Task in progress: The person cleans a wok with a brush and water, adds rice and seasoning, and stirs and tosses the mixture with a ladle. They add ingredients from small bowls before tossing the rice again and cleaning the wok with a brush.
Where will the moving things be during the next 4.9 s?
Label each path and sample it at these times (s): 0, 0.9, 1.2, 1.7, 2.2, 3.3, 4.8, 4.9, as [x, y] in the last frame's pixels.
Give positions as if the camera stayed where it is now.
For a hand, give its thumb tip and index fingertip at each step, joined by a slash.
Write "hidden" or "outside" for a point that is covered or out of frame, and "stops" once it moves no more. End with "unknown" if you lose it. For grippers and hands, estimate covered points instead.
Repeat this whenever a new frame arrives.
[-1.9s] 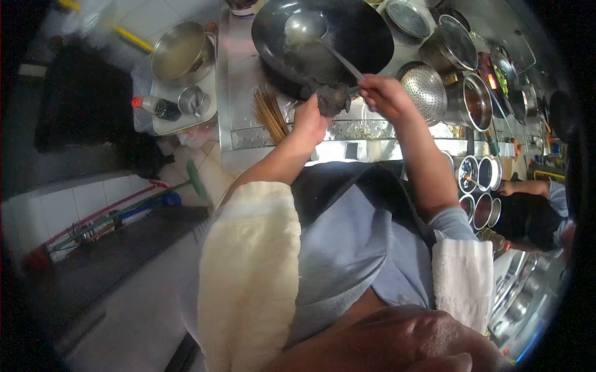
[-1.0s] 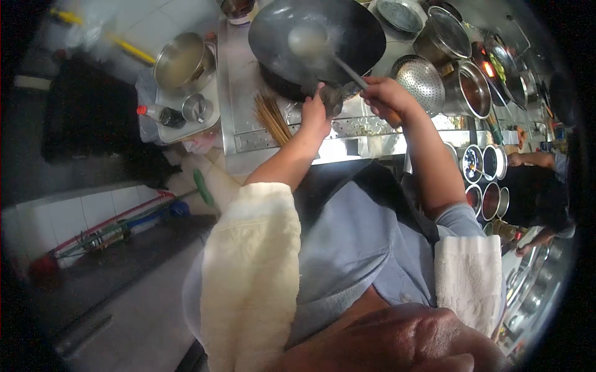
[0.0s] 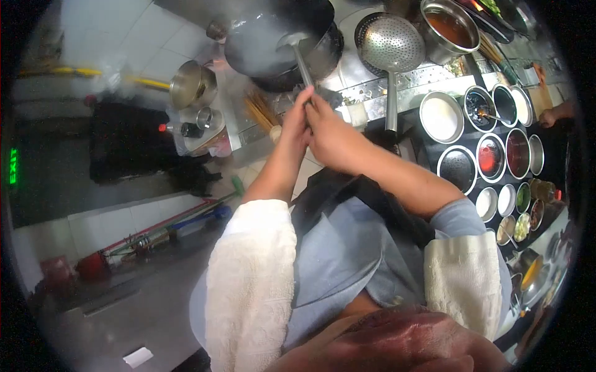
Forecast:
metal ladle with wooden handle: [303, 69] [305, 47] [283, 72] [258, 93] [259, 99] [263, 98] [280, 82] [280, 82]
dark gray cloth: [303, 97] [285, 191] [291, 155] [275, 137] [275, 147] [279, 142] [293, 126] [293, 126]
left hand: [310, 89]/[320, 96] [288, 189]/[292, 185] [283, 146]/[294, 143] [271, 130]/[273, 132] [269, 147]/[266, 146] [273, 141]/[273, 146] [286, 125]/[289, 127] [285, 126]/[289, 128]
right hand: [310, 135]/[309, 110] [312, 79]/[317, 81] [311, 124]/[311, 101] [327, 180]/[323, 172] [389, 119]/[385, 120] [387, 118]/[382, 118] [377, 118]/[375, 122] [377, 117]/[374, 120]

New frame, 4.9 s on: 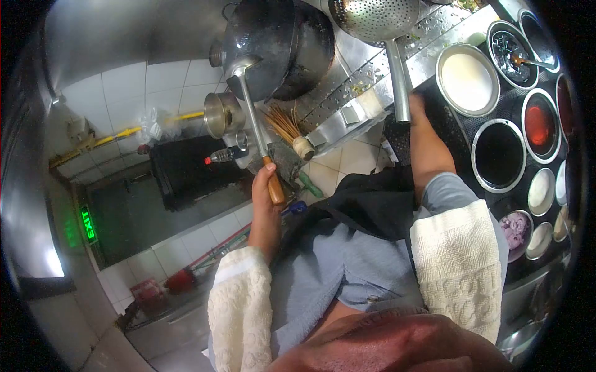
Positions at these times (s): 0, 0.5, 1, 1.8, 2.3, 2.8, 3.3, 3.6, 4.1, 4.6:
metal ladle with wooden handle: [254, 123] [259, 120] [257, 114] [270, 56] [253, 92] [261, 58] [251, 99] [272, 64] [286, 51] [274, 63]
dark gray cloth: [282, 160] [285, 159] [291, 154] [287, 158] [307, 196] [322, 201] [329, 211] [322, 213] [308, 217] [281, 161]
left hand: [271, 165]/[282, 160] [273, 162]/[285, 158] [277, 150]/[284, 148] [294, 164]/[298, 158] [313, 199]/[313, 196] [333, 225]/[334, 224] [332, 223]/[333, 222] [336, 224]/[336, 224] [305, 218]/[304, 215] [281, 166]/[274, 161]
right hand: [404, 92]/[404, 95] [414, 87]/[407, 87] [393, 157]/[400, 166] [293, 89]/[298, 74] [261, 114]/[265, 120] [279, 99]/[279, 78] [261, 113]/[262, 109] [304, 92]/[297, 65] [321, 94]/[321, 79] [298, 104]/[305, 98]

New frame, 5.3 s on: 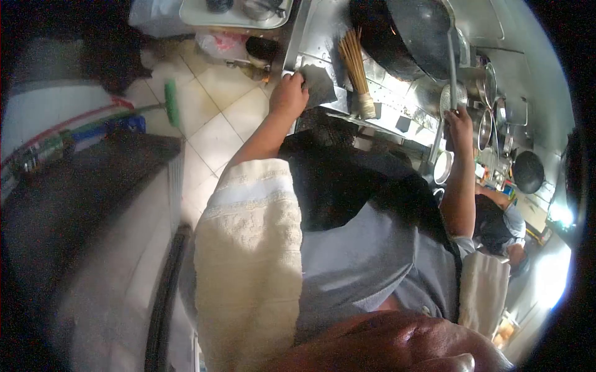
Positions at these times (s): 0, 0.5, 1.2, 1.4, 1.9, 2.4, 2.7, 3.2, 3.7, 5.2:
metal ladle with wooden handle: [453, 70] [439, 66] [448, 96] stops
dark gray cloth: [318, 86] [324, 93] [315, 87] [305, 85] [322, 81] hidden hidden hidden hidden hidden
steel rice bowl: hidden hidden hidden hidden hidden [356, 321] [356, 321] [355, 321] [421, 273] [444, 240]
small metal spoon: hidden hidden hidden hidden hidden hidden hidden hidden [446, 272] [431, 250]
left hand: [307, 89]/[300, 79] [327, 98]/[320, 85] [322, 97]/[305, 86] [313, 97]/[295, 87] [328, 94]/[309, 90] [347, 101]/[331, 95] [376, 136]/[365, 126] [399, 230]/[396, 225] [421, 261]/[416, 256] [441, 233]/[440, 231]
right hand: [448, 112]/[449, 109] [441, 111]/[448, 99] [400, 135]/[396, 132] [396, 134]/[392, 132] [389, 135]/[382, 134] [371, 229]/[365, 230] [361, 300]/[360, 295] [339, 315]/[336, 316] [398, 281]/[398, 276] [435, 257]/[431, 253]

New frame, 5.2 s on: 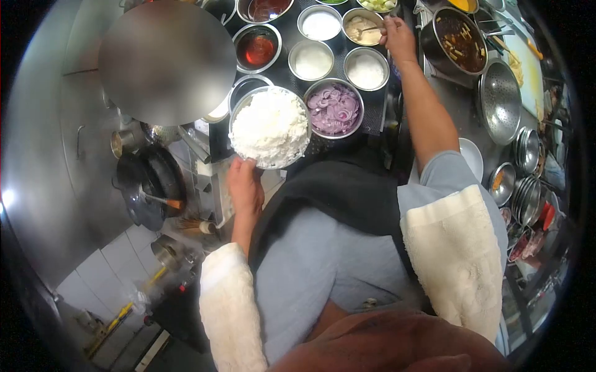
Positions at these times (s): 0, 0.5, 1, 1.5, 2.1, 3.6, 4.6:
steel rice bowl: [270, 127] [298, 95] [301, 91] [299, 97] [298, 110] [270, 109] [277, 104]
small metal spoon: [372, 29] [392, 28] [382, 34] [384, 29] [332, 47] [326, 23] [343, 18]
left hand: [252, 161]/[253, 154] [277, 119]/[277, 121] [279, 116]/[279, 118] [278, 119]/[277, 125] [278, 133]/[281, 130] [258, 136]/[258, 142] [262, 131]/[264, 129]
right hand: [384, 18]/[380, 24] [416, 24]/[406, 26] [410, 31]/[401, 33] [408, 25]/[401, 27] [349, 41]/[349, 41] [339, 12]/[342, 14] [366, 2]/[362, 10]

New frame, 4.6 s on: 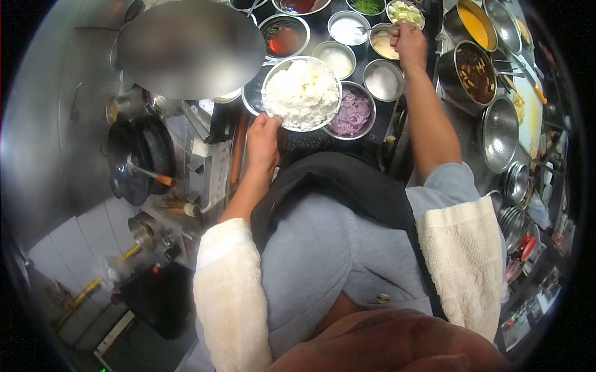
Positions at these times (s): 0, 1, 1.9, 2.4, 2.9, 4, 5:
metal ladle with wooden handle: [145, 172] [145, 172] [145, 172] [137, 174] [128, 183] [112, 160] [141, 189]
steel rice bowl: [302, 94] [276, 120] [198, 204] [179, 256] [161, 254] [103, 203] [128, 258]
small metal spoon: [374, 30] [329, 61] hidden hidden hidden hidden hidden
left hand: [279, 118]/[280, 117] [262, 140]/[262, 143] [218, 208]/[219, 203] [202, 261]/[199, 257] [185, 257]/[183, 257] [106, 198]/[109, 199] [146, 257]/[146, 254]
right hand: [402, 21]/[394, 27] [355, 41]/[355, 47] [280, 56]/[285, 44] [157, 171]/[157, 164] [141, 183]/[146, 184] [136, 154]/[125, 146] [157, 188]/[150, 186]

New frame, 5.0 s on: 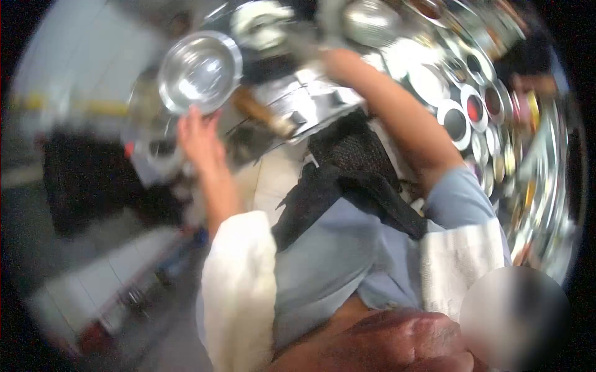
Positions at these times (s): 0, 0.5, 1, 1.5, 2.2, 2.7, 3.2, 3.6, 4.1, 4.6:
black wok: [261, 26] [261, 26] [261, 26] [261, 26] [261, 26] [258, 34] [260, 37] [261, 38] [274, 66] [259, 38]
metal ladle with wooden handle: [303, 45] [325, 65] [325, 65] [325, 65] [293, 31] [292, 19] [301, 21] [305, 14] [322, 33] [298, 17]
dark gray cloth: [244, 144] [244, 144] [244, 144] [244, 144] [273, 103] [273, 73] [290, 76] [292, 76] [310, 112] [286, 78]
steel rice bowl: [200, 73] [490, 252] [464, 296] hidden hidden hidden hidden hidden hidden hidden
left hand: [192, 110]/[191, 108] [478, 230]/[474, 227] [457, 274]/[452, 269] [267, 169]/[264, 164] [262, 107]/[260, 103] [247, 70]/[259, 58] [272, 64]/[280, 64] [279, 66]/[286, 67] [289, 96]/[297, 97] [273, 65]/[279, 66]
right hand: [330, 68]/[311, 56] [426, 252]/[426, 246] [418, 267]/[417, 262] [365, 97]/[359, 67] [336, 53]/[324, 33] [324, 29]/[309, 14] [348, 29]/[326, 16] [357, 34]/[338, 16] [360, 63]/[351, 38] [312, 22]/[307, 20]

